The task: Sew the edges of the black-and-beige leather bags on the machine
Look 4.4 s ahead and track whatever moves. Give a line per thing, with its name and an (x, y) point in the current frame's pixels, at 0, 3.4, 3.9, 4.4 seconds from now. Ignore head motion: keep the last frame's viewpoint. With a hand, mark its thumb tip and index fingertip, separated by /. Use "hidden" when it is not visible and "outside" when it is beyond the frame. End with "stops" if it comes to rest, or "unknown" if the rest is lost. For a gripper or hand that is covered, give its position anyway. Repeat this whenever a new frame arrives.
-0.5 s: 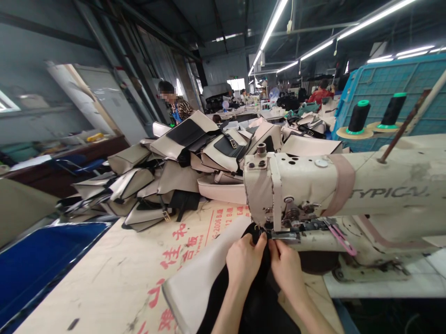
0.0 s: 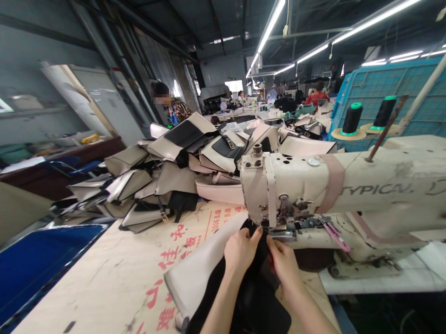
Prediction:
black-and-beige leather bag: (224, 281) (223, 269) (225, 276) (208, 316)
left hand: (258, 228)/(251, 245) (242, 225)/(242, 241) (254, 234)/(256, 222) (219, 314)/(215, 298)

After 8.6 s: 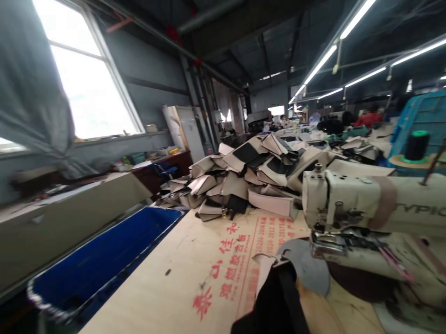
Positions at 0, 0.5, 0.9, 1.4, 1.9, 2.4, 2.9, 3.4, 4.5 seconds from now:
black-and-beige leather bag: (275, 302) (284, 292) (298, 273) (306, 270) (309, 272) (303, 280) (306, 277) (310, 277) (305, 279)
right hand: (294, 303)/(287, 270) (317, 308)/(301, 274) unknown

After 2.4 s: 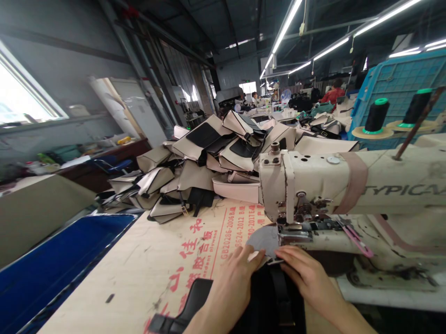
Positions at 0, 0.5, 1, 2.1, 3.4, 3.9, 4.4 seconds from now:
black-and-beige leather bag: (265, 302) (268, 299) (272, 296) (266, 301) (250, 247) (241, 234) (232, 239)
left hand: (249, 270)/(269, 252) (274, 287)/(278, 279) (269, 282)/(281, 270) (267, 254)/(275, 256) unknown
right hand: (285, 267)/(275, 256) (292, 278)/(279, 281) (285, 278)/(288, 287) (280, 256)/(276, 261) (281, 234)/(273, 239) (280, 236)/(273, 239) (280, 238)/(275, 238)

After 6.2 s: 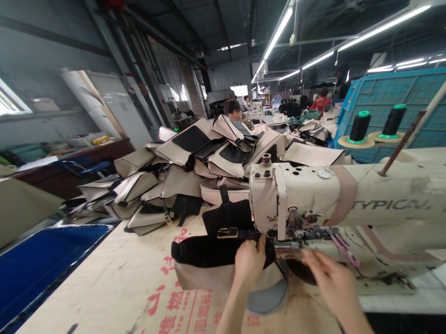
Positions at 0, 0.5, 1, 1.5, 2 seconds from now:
black-and-beige leather bag: (223, 252) (223, 251) (221, 253) (220, 252) (220, 243)

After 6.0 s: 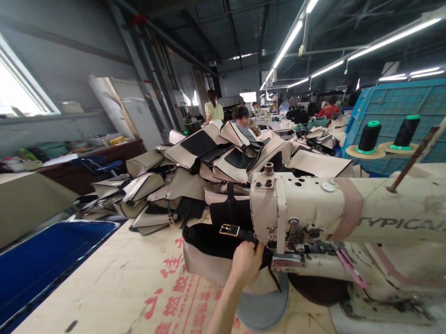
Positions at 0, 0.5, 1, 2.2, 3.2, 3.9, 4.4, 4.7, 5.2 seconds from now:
black-and-beige leather bag: (226, 250) (223, 253) (183, 270) (149, 303) (199, 323) hidden hidden hidden outside
left hand: (259, 244)/(261, 254) (251, 248)/(251, 251) (217, 266)/(219, 271) (175, 293)/(173, 313) outside (240, 319)/(246, 321) (246, 245)/(248, 232) unknown

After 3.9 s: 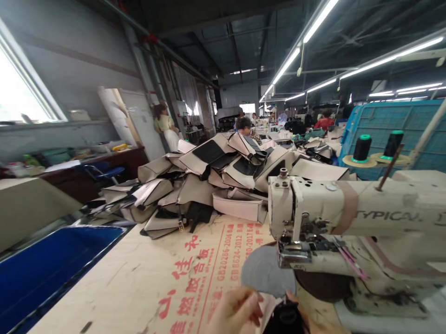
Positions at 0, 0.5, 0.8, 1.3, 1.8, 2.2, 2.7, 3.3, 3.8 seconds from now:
black-and-beige leather bag: hidden hidden hidden (279, 317) (285, 312) (284, 310) (285, 307) (281, 303) (280, 305)
left hand: (262, 297)/(265, 302) (259, 240)/(260, 230) unknown

